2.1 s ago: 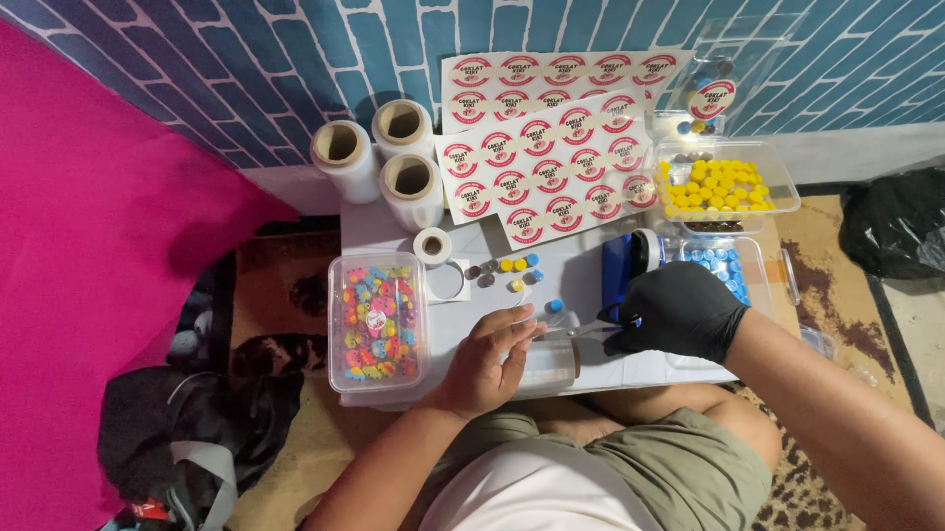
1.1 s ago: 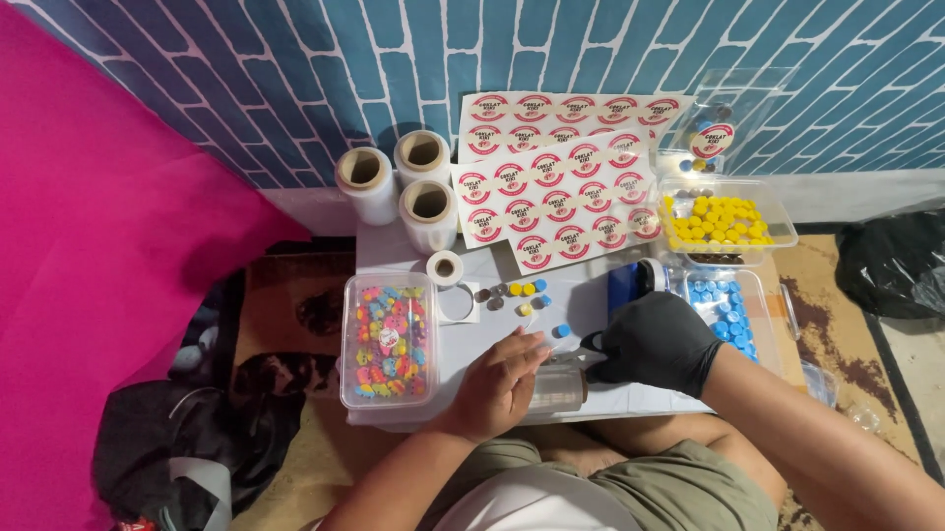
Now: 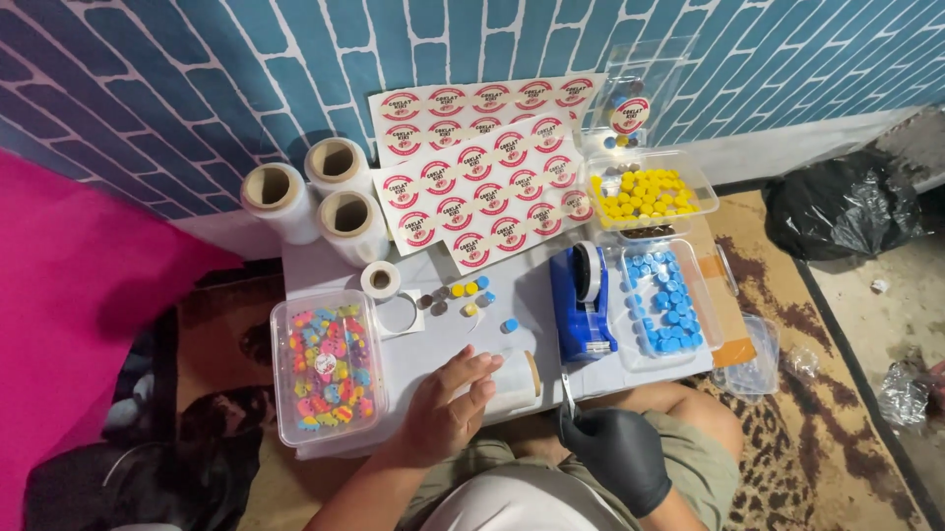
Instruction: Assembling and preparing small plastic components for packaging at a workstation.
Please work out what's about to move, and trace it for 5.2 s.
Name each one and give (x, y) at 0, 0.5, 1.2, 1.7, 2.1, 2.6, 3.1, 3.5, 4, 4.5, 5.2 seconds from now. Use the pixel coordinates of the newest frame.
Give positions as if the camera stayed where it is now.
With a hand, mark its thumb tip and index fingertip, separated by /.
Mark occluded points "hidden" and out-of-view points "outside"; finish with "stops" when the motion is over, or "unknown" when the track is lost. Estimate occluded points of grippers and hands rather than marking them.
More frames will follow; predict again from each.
black-handled scissors: (569, 401) (537, 356) hidden hidden (540, 358) stops
roll of clear plastic film: (511, 383) (511, 383) (494, 365) (309, 272) (284, 259) (295, 261) stops
piece of clear plastic film: (484, 367) (480, 366) (455, 380) (464, 402) (471, 400) (451, 380) (485, 371) (495, 383) (491, 382) (486, 385) (496, 387)
left hand: (481, 385)/(491, 389) (481, 380)/(488, 384) (458, 403)/(448, 405) (467, 413)/(457, 387) (473, 410)/(466, 380) (455, 388)/(438, 357) (479, 381)/(467, 341) (489, 395)/(482, 343) (468, 386)/(447, 338) (458, 393)/(425, 353) (430, 398)/(490, 381)
right hand: (561, 412)/(587, 449) (550, 387)/(560, 382) (520, 382)/(526, 387) (336, 314)/(333, 288) (299, 276)/(301, 272) (370, 297)/(360, 266) (523, 384)/(492, 367) (522, 386)/(513, 356) (521, 378)/(527, 361) (519, 375)/(527, 361) (507, 385)/(507, 363)

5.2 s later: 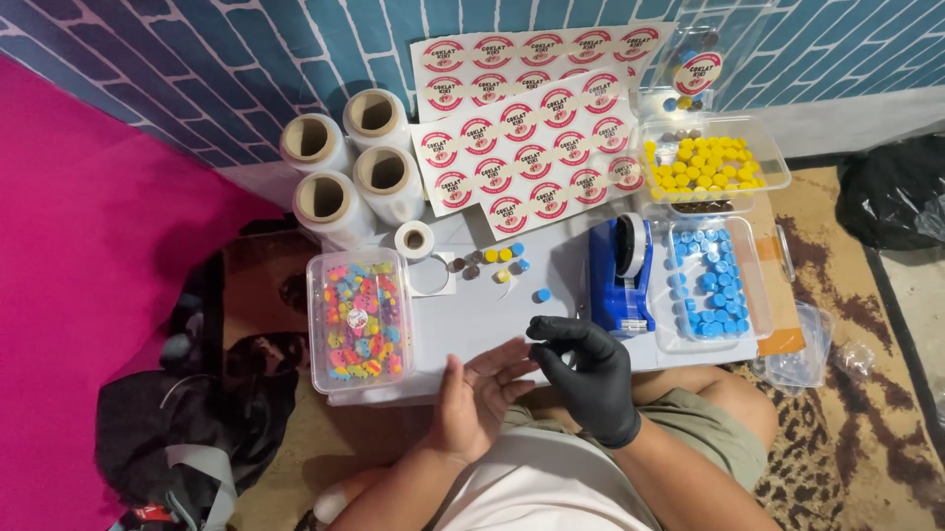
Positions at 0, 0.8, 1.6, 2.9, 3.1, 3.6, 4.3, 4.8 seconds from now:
black-handled scissors: (582, 310) (579, 334) (601, 347) (512, 374) (513, 375) (515, 374) (579, 335) (568, 321)
piece of clear plastic film: (527, 351) (495, 330) (503, 315) (509, 325) (508, 325) (492, 321) stops
left hand: (460, 356)/(520, 345) (484, 338)/(482, 322) (489, 315)/(491, 306) (487, 317)/(490, 305) (488, 319)/(491, 305) (483, 317)/(487, 304) (473, 320)/(477, 305) (475, 320)/(479, 305)
right hand: (538, 351)/(540, 328) (579, 352)/(579, 346) (594, 377)/(611, 389) (511, 403)/(515, 413) (513, 399)/(518, 409) (508, 392)/(526, 409) (564, 369)/(584, 367) (559, 345)/(579, 358)

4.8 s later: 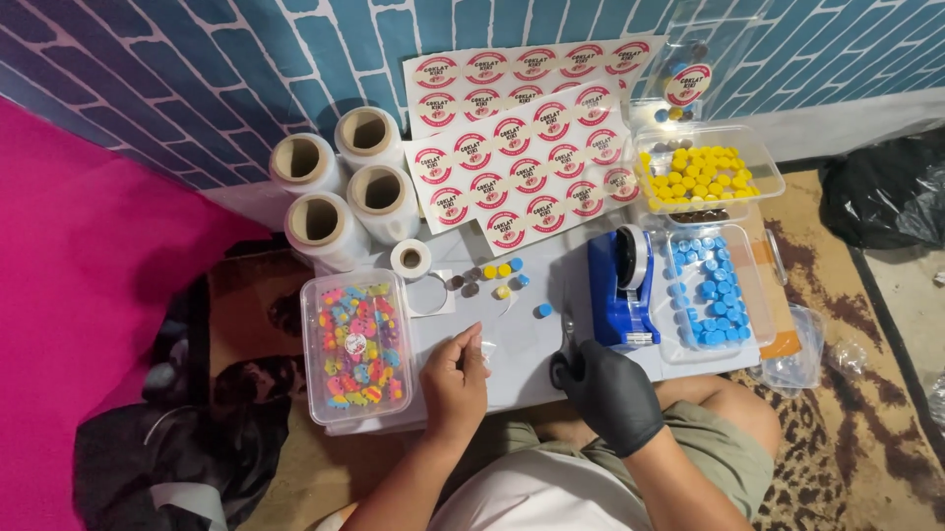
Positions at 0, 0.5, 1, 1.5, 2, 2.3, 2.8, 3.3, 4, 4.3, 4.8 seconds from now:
piece of clear plastic film: (486, 347) (492, 351) (505, 361) (510, 357) (510, 362) (516, 361) (508, 362) (501, 368) (502, 370) (502, 364) (506, 360)
small round blue piece: (543, 310) (543, 310) (543, 310) (543, 310) (543, 310) (543, 310) (543, 310) (522, 282) (514, 283) stops
left hand: (475, 342)/(478, 327) (482, 346)/(487, 331) (496, 360)/(502, 343) (483, 372)/(501, 344) (499, 352)/(502, 359) (510, 365)/(513, 357) (501, 359)/(503, 365) (494, 361)/(496, 364) (492, 363)/(497, 367) (491, 363)/(496, 369) (490, 358)/(500, 359)
right hand: (561, 363)/(581, 376) (553, 362)/(557, 359) (516, 360)/(521, 330) (530, 346)/(536, 323) (517, 352)/(524, 333) (526, 361)/(530, 342) (549, 329)/(545, 310) (529, 293)/(525, 273) (526, 350)/(519, 314) (512, 359)/(513, 335) (519, 356)/(523, 341)

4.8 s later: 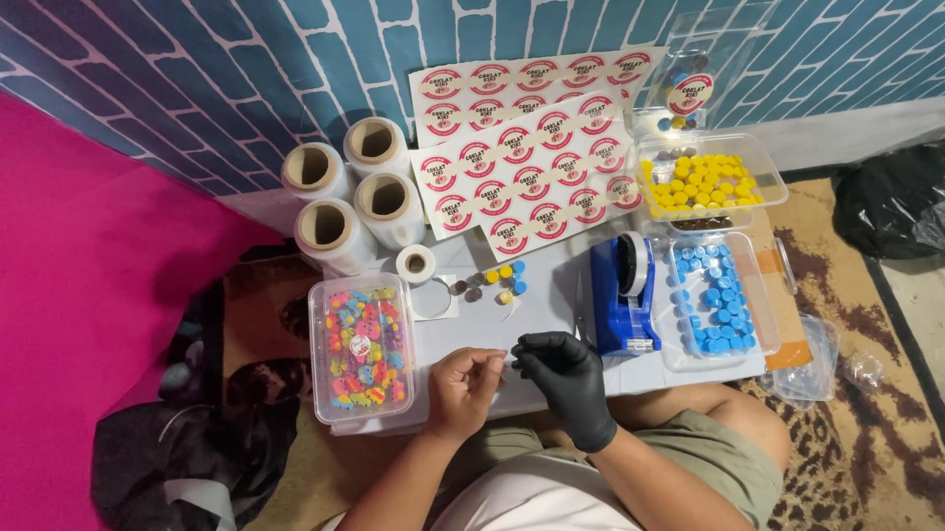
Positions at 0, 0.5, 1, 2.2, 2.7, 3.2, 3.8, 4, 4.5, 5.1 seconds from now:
small round blue piece: hidden hidden hidden hidden hidden hidden hidden (729, 317) (713, 358) (533, 380)
right hand: (523, 358)/(527, 343) (524, 361)/(529, 348) (528, 363)/(532, 352) (574, 412)/(568, 403) (746, 309)/(739, 296) (714, 304)/(716, 298) (707, 310)/(705, 299) (710, 307)/(709, 302) (727, 364)/(723, 355) (533, 391)/(544, 340)

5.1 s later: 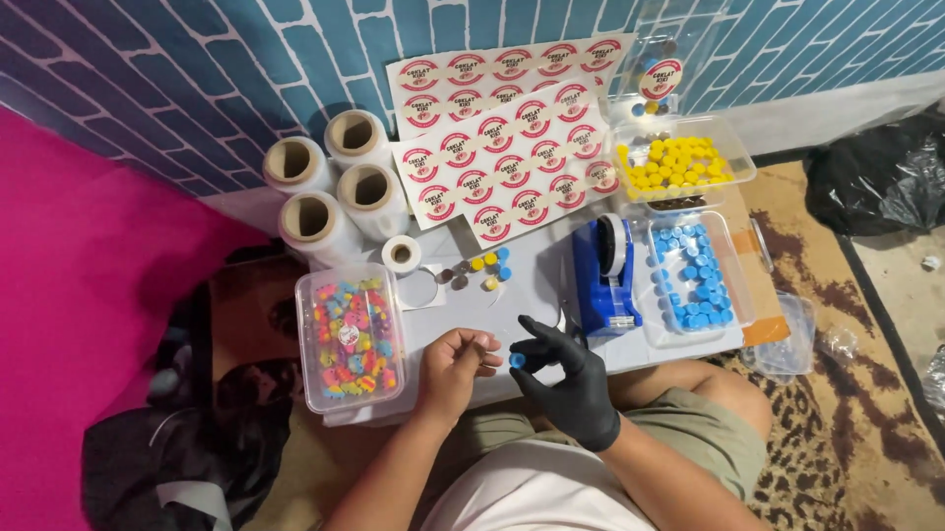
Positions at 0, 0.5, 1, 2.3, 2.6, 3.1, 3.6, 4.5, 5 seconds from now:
piece of clear plastic film: (495, 350) (500, 356) (501, 353) (510, 363) (508, 369) (511, 365) (509, 361) (511, 363) (505, 358)
left hand: (484, 336)/(493, 342) (487, 353)/(502, 353) (498, 348)/(507, 357) (507, 375)/(506, 369) (508, 378)/(508, 373) (513, 375)/(513, 369) (507, 370)/(512, 366) (517, 373)/(511, 370) (508, 364)/(511, 366)
right hand: (517, 371)/(526, 321) (511, 358)/(521, 310) (512, 357)/(519, 313) (529, 361)/(516, 334) (512, 376)/(503, 361) (519, 371)/(519, 363) (529, 367)/(512, 345) (520, 366)/(518, 355) (540, 356)/(533, 323)

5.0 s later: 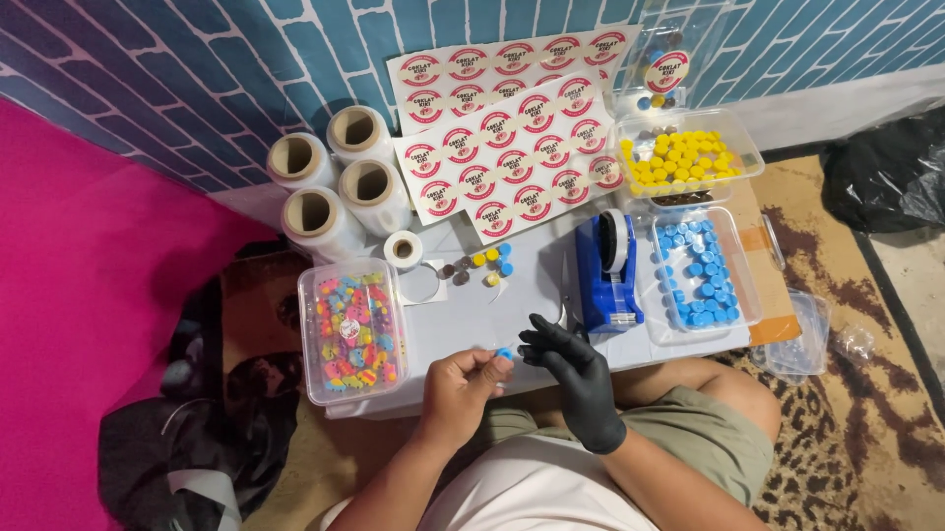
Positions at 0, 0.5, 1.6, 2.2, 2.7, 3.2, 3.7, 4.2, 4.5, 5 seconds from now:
piece of clear plastic film: (505, 354) (512, 364) (519, 353) (517, 368) (515, 380) stops
small round blue piece: (505, 353) (512, 363) (520, 351) (518, 365) (515, 377) stops
left hand: (507, 360)/(512, 362) (519, 373)/(512, 385) (506, 363)/(509, 350) (526, 392)/(520, 367) (482, 385)/(489, 358) (511, 386)/(511, 384) (510, 376)/(507, 385) (512, 376)/(505, 385) (503, 377)/(514, 377) (511, 383)/(511, 383)
right hand: (540, 353)/(534, 320) (520, 366)/(510, 357) (519, 361)/(526, 344) (521, 367)/(523, 351) (524, 375)/(522, 354) (523, 381)/(521, 358) (518, 387)/(522, 360) (514, 387)/(520, 352) (519, 380)/(522, 347) (511, 384)/(516, 347)

